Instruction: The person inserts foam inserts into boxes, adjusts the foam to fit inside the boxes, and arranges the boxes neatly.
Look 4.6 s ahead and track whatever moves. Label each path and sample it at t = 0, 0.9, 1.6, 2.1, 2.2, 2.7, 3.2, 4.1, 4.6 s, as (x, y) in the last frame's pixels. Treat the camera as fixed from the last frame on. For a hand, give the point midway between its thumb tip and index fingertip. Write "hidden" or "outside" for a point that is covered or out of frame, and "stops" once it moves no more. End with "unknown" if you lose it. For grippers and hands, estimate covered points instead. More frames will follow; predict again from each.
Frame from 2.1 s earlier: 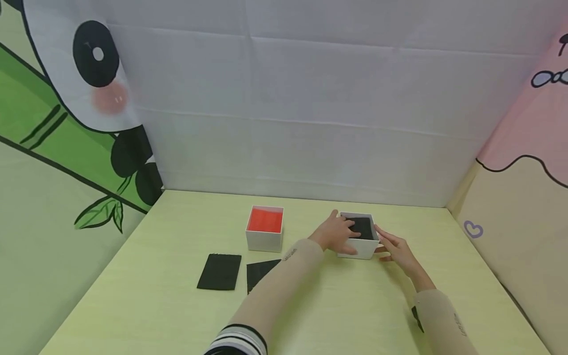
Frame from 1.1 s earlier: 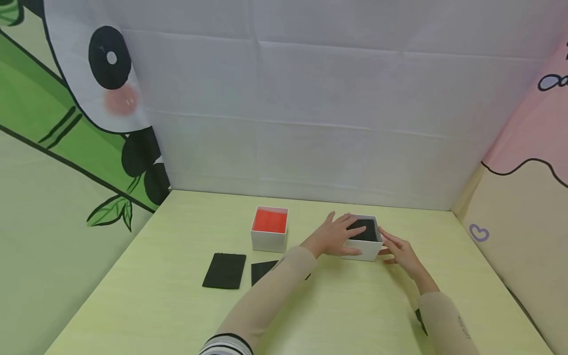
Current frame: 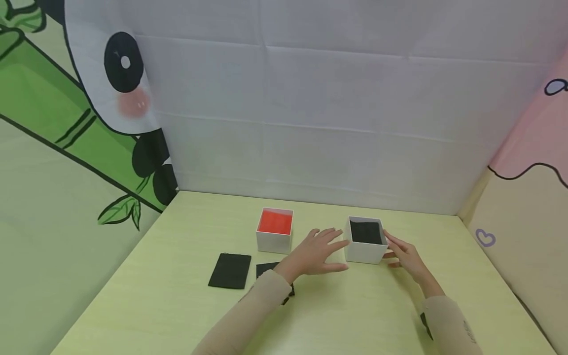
black foam sheet: (267, 270) (267, 270) (267, 270) (271, 283) (271, 283) (271, 283) (277, 285) (293, 282) (307, 258)

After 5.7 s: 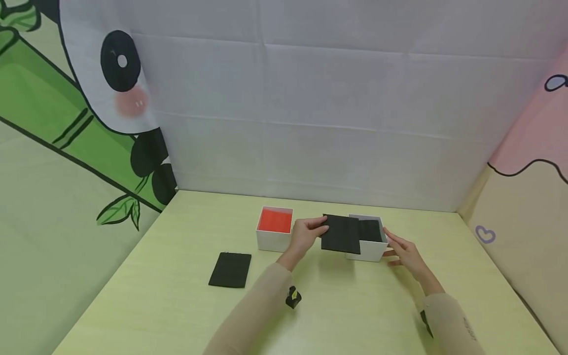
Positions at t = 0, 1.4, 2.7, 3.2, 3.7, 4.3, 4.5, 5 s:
black foam sheet: (341, 234) (361, 225) (366, 230) stops
left hand: (320, 221) (340, 215) (354, 227) (362, 239) (363, 242) (368, 243) stops

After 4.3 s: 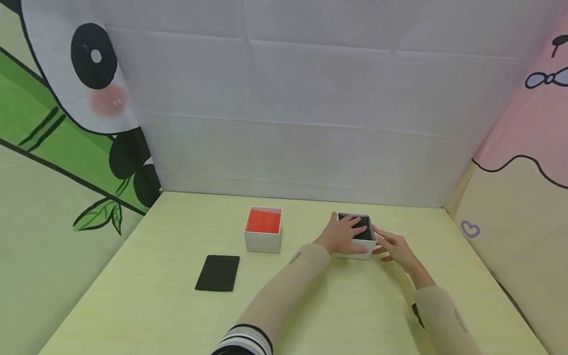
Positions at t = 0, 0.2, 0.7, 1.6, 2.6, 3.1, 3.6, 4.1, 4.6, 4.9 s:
left hand: (359, 238) (362, 238) (362, 238) (358, 238) (360, 243) (357, 240) (355, 246) (346, 251) (328, 255) (317, 255)

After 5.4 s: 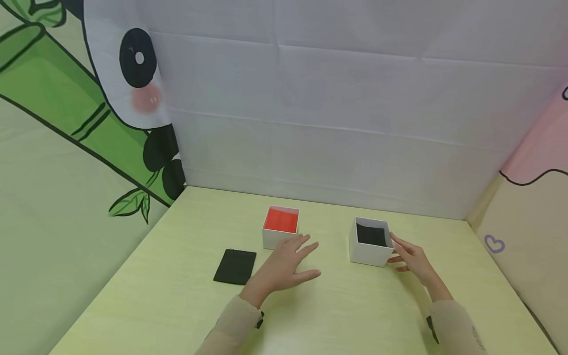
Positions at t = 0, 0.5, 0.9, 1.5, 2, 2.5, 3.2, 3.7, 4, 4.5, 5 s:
left hand: (310, 257) (287, 260) (269, 262) (240, 263) (234, 269) (232, 268) (233, 267) (223, 270) (224, 266) (220, 257) (224, 255)

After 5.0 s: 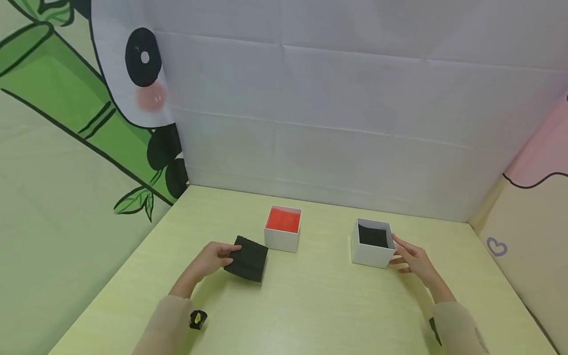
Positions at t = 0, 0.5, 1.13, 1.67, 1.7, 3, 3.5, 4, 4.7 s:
black foam sheet: (247, 258) (266, 264) (287, 266) (302, 267) (302, 267) (352, 245) (363, 237) (370, 231) (375, 231)
left hand: (230, 253) (249, 258) (269, 259) (283, 261) (284, 261) (332, 242) (344, 236) (351, 230) (356, 230)

